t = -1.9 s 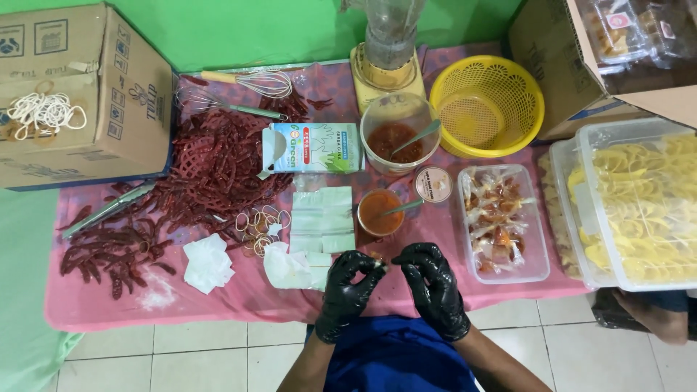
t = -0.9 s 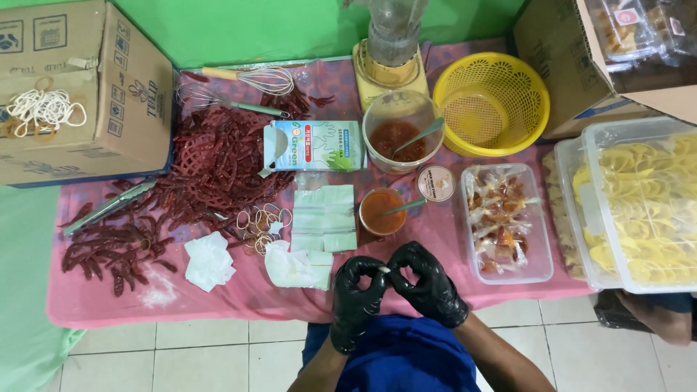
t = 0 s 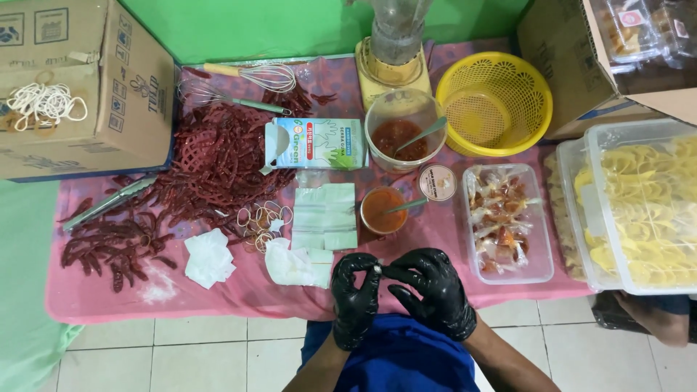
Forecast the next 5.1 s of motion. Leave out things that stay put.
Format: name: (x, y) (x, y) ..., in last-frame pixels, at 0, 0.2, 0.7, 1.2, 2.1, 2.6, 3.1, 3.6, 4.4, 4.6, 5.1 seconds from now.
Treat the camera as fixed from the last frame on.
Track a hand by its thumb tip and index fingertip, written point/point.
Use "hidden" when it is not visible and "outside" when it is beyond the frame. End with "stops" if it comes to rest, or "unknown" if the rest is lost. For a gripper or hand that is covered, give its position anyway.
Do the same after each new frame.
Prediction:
small plastic bag of sauce: (377, 270) (381, 271) (385, 274) (384, 264) (394, 279) (433, 273) hidden hidden hidden hidden hidden
small clear plastic bag: hidden hidden hidden hidden hidden hidden hidden hidden (383, 251) (376, 257) (376, 269)
left hand: (382, 271)/(376, 265) (383, 271)/(380, 269) (390, 274)/(389, 265) (385, 274)/(379, 258) (393, 280)/(394, 273) (396, 280)/(393, 258) (315, 230)/(314, 226) (319, 227)/(316, 221) (373, 280)/(347, 256) (369, 273)/(368, 269) (363, 267)/(362, 263)
right hand: (394, 278)/(389, 270) (391, 269)/(389, 257) (391, 263)/(389, 265) (397, 258)/(395, 259) (404, 265)/(398, 271) (462, 265)/(455, 267) (521, 241)/(526, 225) (433, 268)/(430, 253) (382, 269)/(378, 259) (382, 271)/(380, 264) (397, 266)/(392, 262)

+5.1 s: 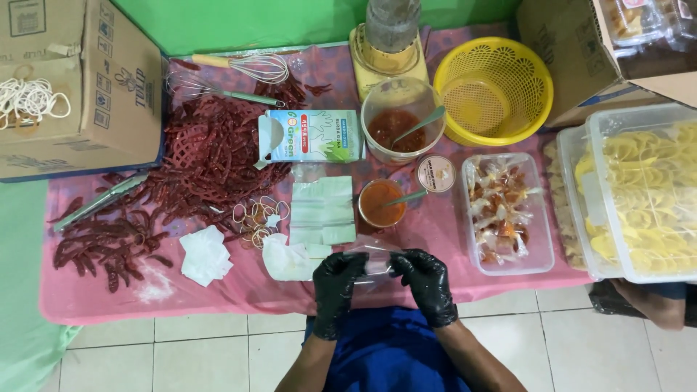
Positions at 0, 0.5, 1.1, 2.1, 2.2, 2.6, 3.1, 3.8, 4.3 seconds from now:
small clear plastic bag: (377, 264) (419, 246) (407, 254) (384, 262) (381, 261) (380, 262) (378, 253) (373, 244) (371, 246)
small clear plastic bag: (365, 265) (321, 209) hidden hidden hidden hidden hidden hidden hidden
left hand: (364, 261)/(363, 257) (337, 213)/(319, 201) (327, 221)/(296, 208) (374, 263)/(376, 256) (376, 264)/(376, 255) (373, 259)/(374, 252) (363, 261)/(350, 259) (372, 267)/(363, 264) (378, 268)/(363, 264)
right hand: (398, 260)/(393, 256) (429, 249)/(427, 242) (413, 267)/(416, 262) (409, 267)/(402, 243) (392, 263)/(383, 251) (386, 264)/(385, 258) (394, 252)/(391, 251) (387, 253)/(385, 250) (382, 261)/(389, 248)

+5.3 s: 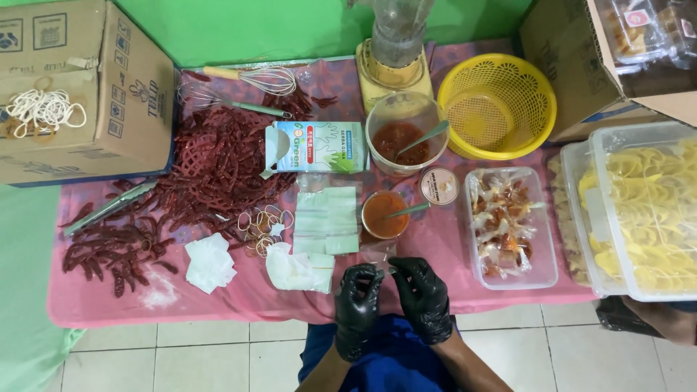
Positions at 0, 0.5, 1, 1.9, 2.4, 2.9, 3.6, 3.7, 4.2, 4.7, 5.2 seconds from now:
small clear plastic bag: (378, 259) (391, 276) (387, 267) (379, 270) (378, 267) (376, 267) (374, 265) (374, 267) (392, 263) (375, 280) (374, 282)
left hand: (385, 281)/(380, 276) (360, 271)/(370, 268) (368, 280)/(374, 281) (355, 276)/(360, 267) (367, 275)/(363, 268) (385, 279)/(370, 263) (365, 263)/(358, 258) (368, 264)/(361, 258) (390, 289)/(363, 249) (384, 278)/(380, 267) (383, 278)/(378, 277)
right hand: (396, 270)/(393, 261) (396, 295)/(394, 281) (399, 291)/(389, 278) (391, 270)/(385, 274) (385, 277)/(390, 259) (390, 267)/(390, 264) (387, 277)/(388, 276) (390, 277)/(382, 271) (406, 267)/(392, 261) (391, 287)/(390, 274) (390, 292)/(391, 277)

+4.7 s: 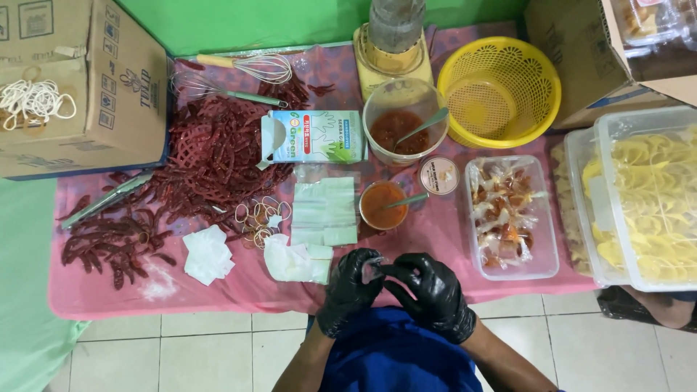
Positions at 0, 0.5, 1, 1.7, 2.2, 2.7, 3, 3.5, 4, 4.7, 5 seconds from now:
small clear plastic bag: (371, 270) (371, 273) (370, 271) (366, 259) (355, 254) stops
green plastic spoon: (405, 201) (405, 201) (404, 208) (406, 214) (413, 207) (420, 209) (421, 218) (400, 245) (386, 271) (401, 213) (411, 212)
left hand: (381, 268)/(377, 258) (380, 268)/(376, 267) (393, 274)/(379, 260) (391, 260)/(371, 236) (381, 252)/(364, 236) (382, 246)/(369, 229) (380, 246)/(369, 229) (384, 247)/(374, 226) (380, 253)/(365, 245) (384, 252)/(370, 248) (382, 247)/(369, 241)
right hand: (387, 277)/(386, 264) (386, 283)/(387, 267) (409, 213)/(403, 203) (420, 210)/(410, 206) (450, 199)/(440, 198) (459, 199)/(450, 197) (462, 205)/(452, 202) (436, 236)/(425, 234) (413, 284)/(400, 279) (417, 211)/(409, 208) (445, 204)/(435, 201)

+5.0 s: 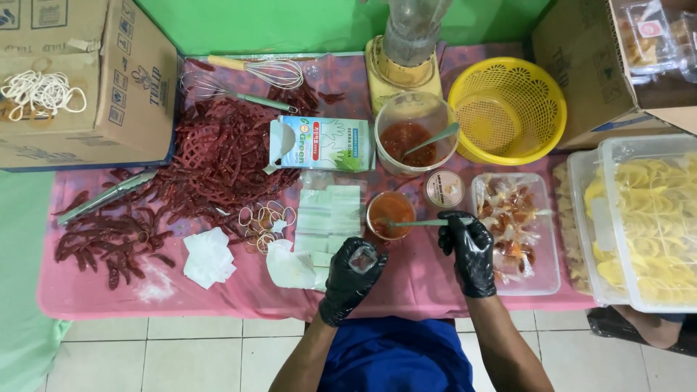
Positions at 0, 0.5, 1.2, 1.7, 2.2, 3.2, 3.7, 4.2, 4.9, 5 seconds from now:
small clear plastic bag: (363, 259) (365, 258) (367, 257) (363, 257) (363, 257) (384, 266) (382, 268) (387, 261) (383, 255) (384, 252)
green plastic spoon: (420, 223) (427, 222) (423, 242) (400, 275) (422, 223) (410, 209) stops
left hand: (387, 256)/(375, 250) (389, 254)/(375, 244) (393, 256)/(377, 243) (383, 258)/(377, 245) (384, 256)/(377, 252) (391, 278)/(382, 260) (392, 271)/(385, 260) (394, 267)/(385, 263) (392, 267)/(379, 258) (391, 265)/(379, 258)
right hand: (454, 217)/(444, 213) (462, 215)/(453, 214) (464, 233)/(451, 228) (435, 294)/(423, 287) (448, 227)/(438, 217) (388, 274)/(384, 261) (391, 263)/(393, 250) (389, 269)/(390, 248) (390, 256)/(390, 241) (397, 253)/(397, 233)

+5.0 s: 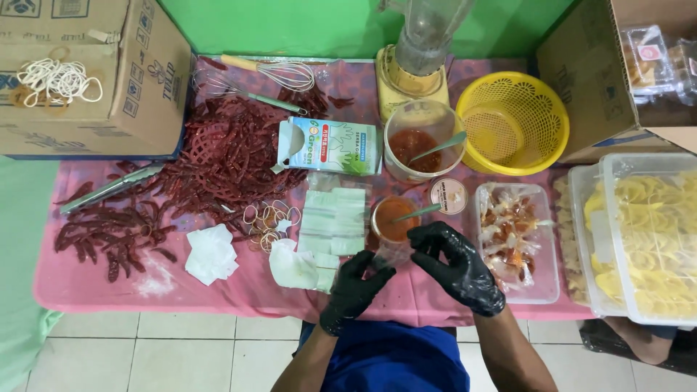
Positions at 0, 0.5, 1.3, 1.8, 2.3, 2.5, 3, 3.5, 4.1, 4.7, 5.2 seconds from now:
small clear plastic bag: (391, 255) (386, 260) (394, 277) (392, 269) (396, 272) (398, 273) (395, 288) (393, 286) (402, 281) (392, 294) (387, 292)
left hand: (396, 269)/(384, 261) (399, 284)/(387, 253) (374, 269)/(395, 274) (391, 278)/(387, 265) (389, 283)/(397, 290) (389, 289)/(396, 297) (387, 278)/(391, 264) (394, 298)/(393, 295) (391, 287)/(396, 284) (358, 276)/(358, 292) (388, 297)/(386, 303)
right hand: (405, 255)/(406, 236) (390, 266)/(392, 260) (398, 292)/(391, 249) (396, 266)/(395, 263) (400, 268)/(396, 263) (407, 263)/(403, 258) (389, 294)/(379, 271) (424, 277)/(395, 279) (424, 274)/(406, 272) (406, 300)/(394, 296) (404, 298)/(390, 294)

